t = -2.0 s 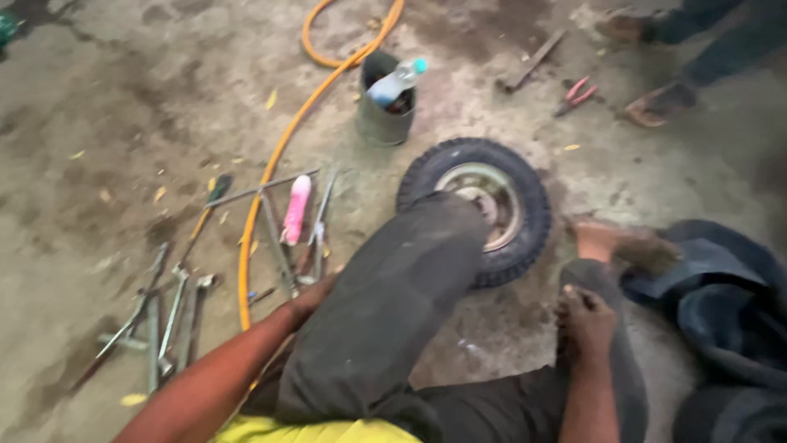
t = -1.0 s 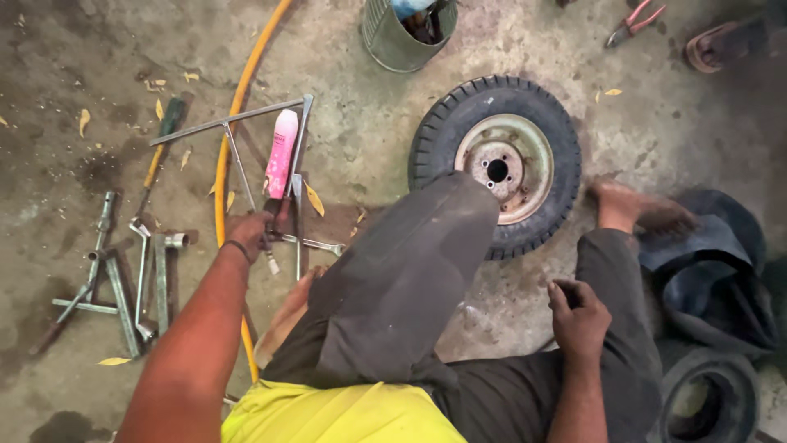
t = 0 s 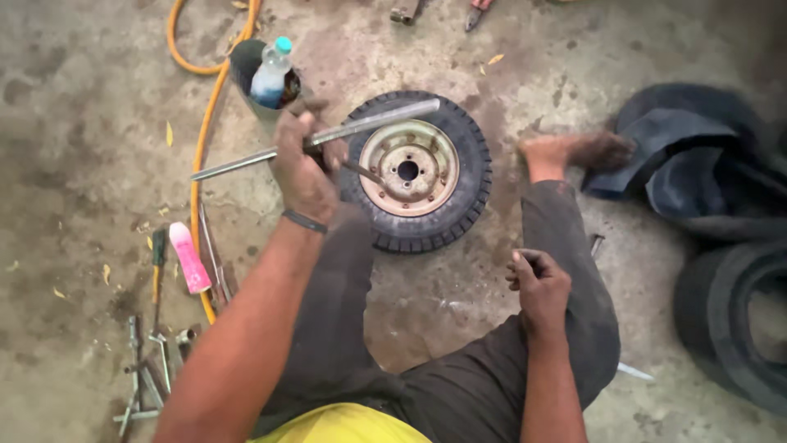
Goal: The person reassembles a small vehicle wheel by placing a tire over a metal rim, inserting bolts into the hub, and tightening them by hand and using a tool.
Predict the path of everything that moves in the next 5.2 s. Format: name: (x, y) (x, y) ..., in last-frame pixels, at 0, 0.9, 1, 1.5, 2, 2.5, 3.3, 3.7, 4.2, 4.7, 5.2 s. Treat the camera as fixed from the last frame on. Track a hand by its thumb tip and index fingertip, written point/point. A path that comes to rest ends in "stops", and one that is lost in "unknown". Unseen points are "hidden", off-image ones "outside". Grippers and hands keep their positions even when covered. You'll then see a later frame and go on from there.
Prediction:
metal T-handle socket wrench: (317, 140) (339, 151) (342, 148) (373, 134) (391, 152) (389, 144) (365, 145) (374, 140) (392, 130) (385, 140) (368, 127)
left hand: (292, 118)/(314, 110) (332, 127)/(347, 129) (342, 117)/(356, 125) (411, 147)/(421, 128) (420, 158)/(420, 146) (400, 151)/(405, 118) (419, 150)/(405, 134) (388, 135)/(344, 81) (406, 149)/(390, 102) (387, 173)/(395, 125) (402, 140)/(390, 112)
right hand: (512, 252)/(511, 251) (512, 255)/(512, 255) (510, 255)/(511, 256) (513, 256)/(516, 255) (509, 253)/(513, 254) (507, 252)/(512, 252) (501, 251)/(506, 250) (501, 253)/(507, 252) (464, 177)/(475, 164) (426, 126)/(429, 120) (424, 171)/(451, 183)

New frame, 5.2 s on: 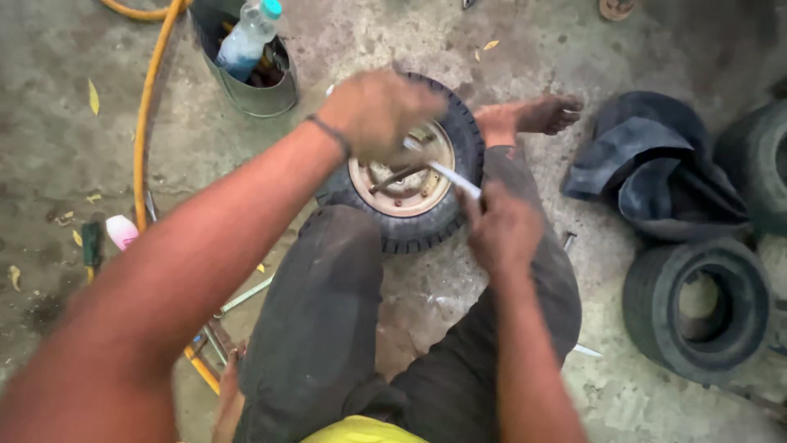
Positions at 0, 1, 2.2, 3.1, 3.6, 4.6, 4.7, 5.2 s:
metal T-handle socket wrench: (418, 155) (434, 185) (448, 240) (436, 175) (404, 82) (461, 165) (456, 169) (473, 146)
left hand: (437, 157)/(420, 117) (479, 115)/(448, 105) (435, 171)/(412, 171) (377, 204)/(368, 186) (448, 131)/(456, 92) (498, 193)/(512, 174) (519, 185)/(519, 169) (515, 162)/(528, 146)
right hand: (453, 191)/(480, 204) (433, 259)/(454, 266) (450, 254)/(469, 247) (415, 175)/(434, 165) (498, 187)/(493, 171) (627, 177)/(638, 157) (557, 180)/(559, 159) (607, 262)/(581, 216)

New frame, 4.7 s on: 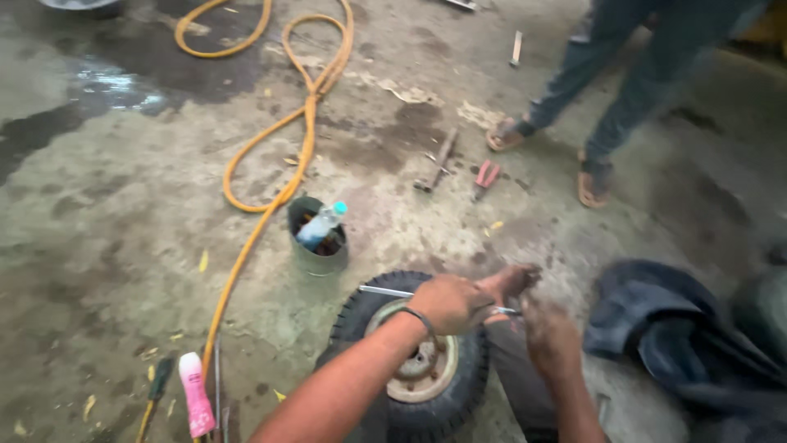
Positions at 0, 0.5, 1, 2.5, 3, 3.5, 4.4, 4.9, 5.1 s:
metal T-handle socket wrench: (445, 302) (458, 285) (453, 295) (435, 292) (440, 299) (442, 287) (436, 298) (422, 281) (414, 280)
left hand: (489, 313)/(490, 302) (490, 298)/(501, 287) (474, 267)/(464, 240) (449, 258)/(444, 232) (462, 283)/(468, 274) (464, 275)/(473, 258) (439, 235)/(421, 207) (457, 290)/(479, 255) (389, 322)/(406, 281)
right hand: (529, 316)/(529, 300) (544, 364)/(526, 330) (435, 370)/(438, 381) (419, 378)/(414, 382) (512, 333)/(516, 333) (452, 360)/(456, 374) (463, 356)/(466, 369) (398, 341)/(396, 347) (479, 282)/(483, 283)

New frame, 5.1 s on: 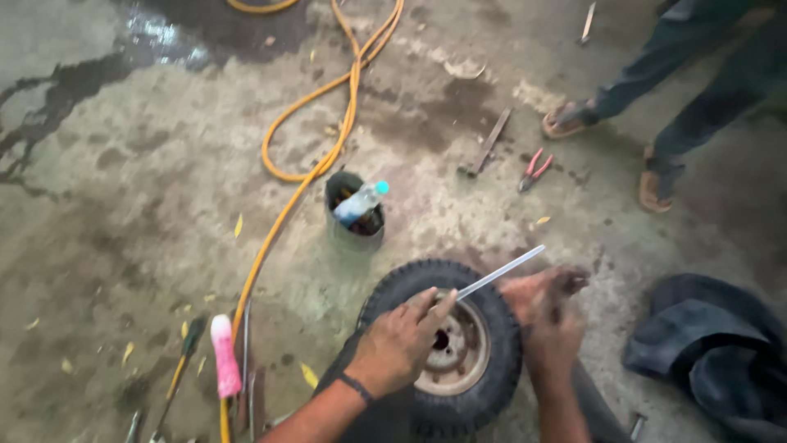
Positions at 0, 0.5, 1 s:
metal T-handle socket wrench: (460, 294) (470, 295) (505, 290)
left hand: (428, 334)/(451, 294) (460, 208)/(447, 197) (530, 217)/(526, 210)
right hand: (526, 301)/(529, 302) (538, 359)/(541, 355) (484, 367)/(489, 380)

